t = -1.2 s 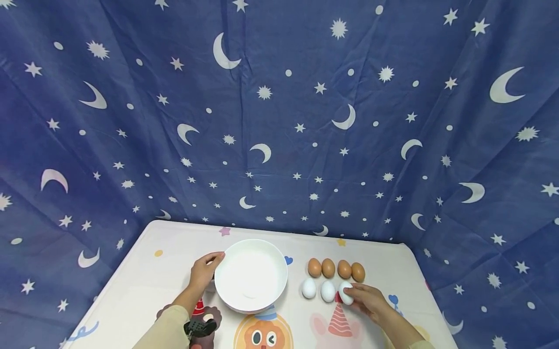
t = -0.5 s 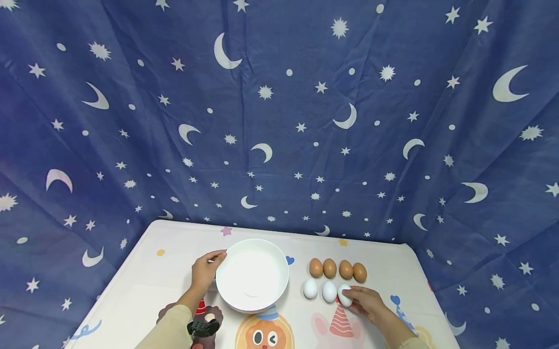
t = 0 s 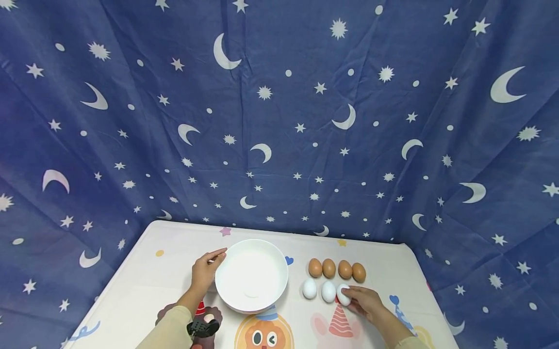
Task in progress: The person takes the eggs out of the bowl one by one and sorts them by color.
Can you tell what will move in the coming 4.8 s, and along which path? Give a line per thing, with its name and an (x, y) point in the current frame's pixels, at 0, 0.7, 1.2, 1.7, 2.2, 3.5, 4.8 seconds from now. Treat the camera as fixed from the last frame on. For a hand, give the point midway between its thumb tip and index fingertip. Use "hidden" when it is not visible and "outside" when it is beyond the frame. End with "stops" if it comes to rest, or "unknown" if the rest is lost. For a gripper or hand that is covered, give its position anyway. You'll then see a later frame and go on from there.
right hand: (343, 289) (345, 290) (346, 277) (289, 264) (257, 276) (246, 287) (248, 278)

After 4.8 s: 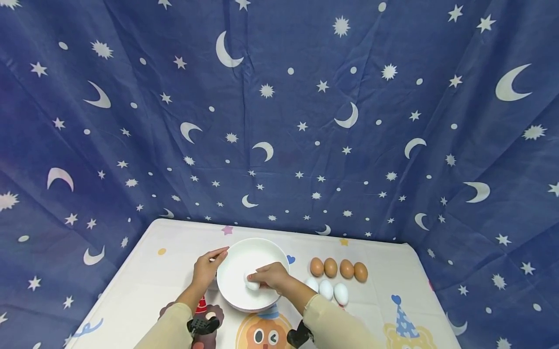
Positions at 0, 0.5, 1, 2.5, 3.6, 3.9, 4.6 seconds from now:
white egg: (252, 282) (261, 282) (286, 280) (361, 285) (358, 294) stops
right hand: (250, 277) (257, 279) (283, 276) (360, 281) (358, 289) stops

